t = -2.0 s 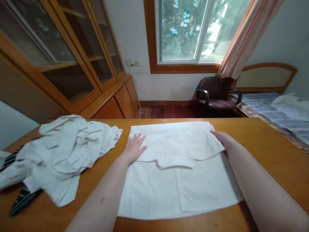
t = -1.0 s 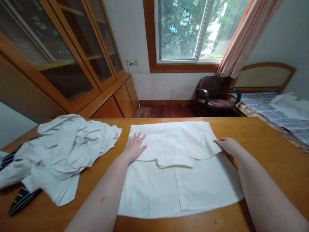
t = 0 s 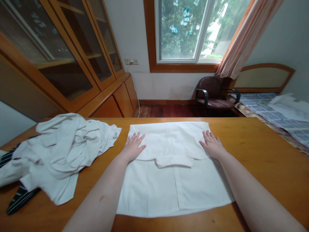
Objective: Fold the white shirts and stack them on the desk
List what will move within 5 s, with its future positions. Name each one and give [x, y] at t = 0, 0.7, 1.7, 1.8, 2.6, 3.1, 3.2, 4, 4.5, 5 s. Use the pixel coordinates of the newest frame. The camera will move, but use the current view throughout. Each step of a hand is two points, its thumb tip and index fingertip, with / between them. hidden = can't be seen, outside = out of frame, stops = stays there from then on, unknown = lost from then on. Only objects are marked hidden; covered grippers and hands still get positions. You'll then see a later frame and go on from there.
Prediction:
white collared shirt: [173, 163] [174, 163] [173, 163] [173, 163] [173, 164] [172, 162] [172, 162] [172, 156] [174, 151] [176, 154]
right hand: [200, 140]/[203, 132] [207, 139]/[207, 131] unknown

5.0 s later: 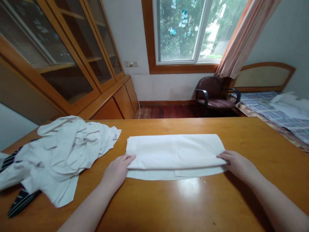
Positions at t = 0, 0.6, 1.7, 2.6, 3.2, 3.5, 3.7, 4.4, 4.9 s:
white collared shirt: [176, 155] [173, 141] [174, 143] [175, 141] [172, 142] [172, 144] [172, 143] [173, 144] [174, 143]
left hand: [123, 166]/[135, 156] [174, 173]/[176, 159] [167, 161]/[172, 157] [166, 162]/[172, 153] [150, 151]/[137, 143] [164, 142]/[164, 132] [163, 143]/[159, 132] [142, 138]/[134, 131] [144, 137]/[136, 130]
right hand: [226, 160]/[216, 157] [188, 152]/[181, 147] [195, 158]/[196, 145] [174, 156]/[171, 144] [169, 159]/[168, 145] [168, 141]/[167, 132] [170, 140]/[173, 131] [201, 130]/[210, 125] [151, 150]/[156, 138]

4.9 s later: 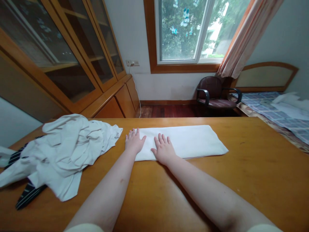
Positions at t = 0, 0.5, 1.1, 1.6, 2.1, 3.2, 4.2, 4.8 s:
white collared shirt: [175, 142] [172, 143] [174, 143] [173, 143] [175, 142] [177, 141] [170, 148] [175, 145]
left hand: [145, 136]/[137, 129] [145, 135]/[138, 128] [177, 149]/[174, 138] [137, 146]/[127, 140] [133, 152]/[127, 151] [150, 146]/[144, 138] [148, 145]/[146, 135] [159, 158]/[155, 136]
right hand: [152, 149]/[156, 137] [200, 145]/[205, 135] [203, 144]/[208, 135] [203, 144]/[208, 135] [171, 156]/[172, 143] [164, 162]/[165, 147] unknown

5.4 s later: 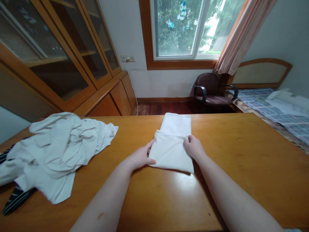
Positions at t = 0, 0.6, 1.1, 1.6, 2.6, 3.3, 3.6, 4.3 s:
left hand: [155, 163]/[154, 140] [161, 150]/[161, 138] [164, 154]/[165, 142] [171, 162]/[171, 147] [160, 146]/[159, 147] [176, 163]/[174, 146] [176, 164]/[172, 145] [162, 171]/[161, 141]
right hand: [186, 141]/[185, 141] [186, 140]/[185, 144] [181, 144]/[176, 140] [177, 145]/[171, 139] [182, 140]/[180, 142] [183, 140]/[180, 141] [173, 149]/[171, 139] [191, 179]/[180, 145]

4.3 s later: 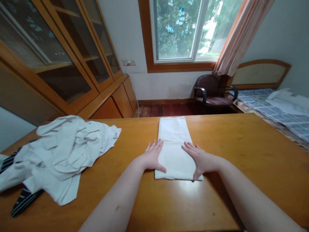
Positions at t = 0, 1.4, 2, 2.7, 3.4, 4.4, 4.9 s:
white collared shirt: [175, 149] [173, 141] [174, 134] [173, 141] [174, 144] [172, 143] [171, 143]
left hand: [166, 171]/[164, 141] [161, 143]/[162, 143] [160, 143]/[158, 135] [162, 142]/[158, 138] [157, 143]/[156, 134] [175, 142]/[170, 132] [171, 137]/[166, 130]
right hand: [194, 179]/[183, 145] [191, 155]/[185, 143] [187, 143]/[186, 143] [187, 141]/[184, 143] [184, 144]/[181, 136] [175, 141]/[175, 130] [175, 136]/[175, 130]

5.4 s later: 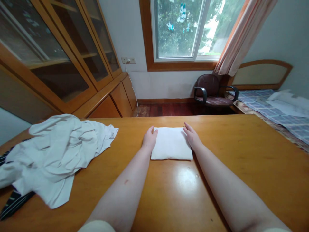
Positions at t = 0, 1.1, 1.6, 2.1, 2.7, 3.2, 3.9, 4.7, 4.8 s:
white collared shirt: [171, 143] [168, 144] [171, 144] [170, 141] [170, 154] [172, 155] [171, 155] [174, 159] [174, 159]
left hand: [157, 130]/[154, 126] [155, 132]/[155, 128] [173, 162]/[170, 142] [154, 148]/[157, 138] [153, 142]/[152, 136] [157, 144]/[154, 136] [171, 157]/[171, 142] unknown
right hand: [184, 128]/[184, 122] [166, 144]/[171, 131] [181, 163]/[177, 135] [178, 143]/[179, 137] [179, 141]/[182, 145] [181, 138]/[182, 144] [175, 140]/[173, 134] [181, 136]/[183, 142] [182, 135]/[183, 142]

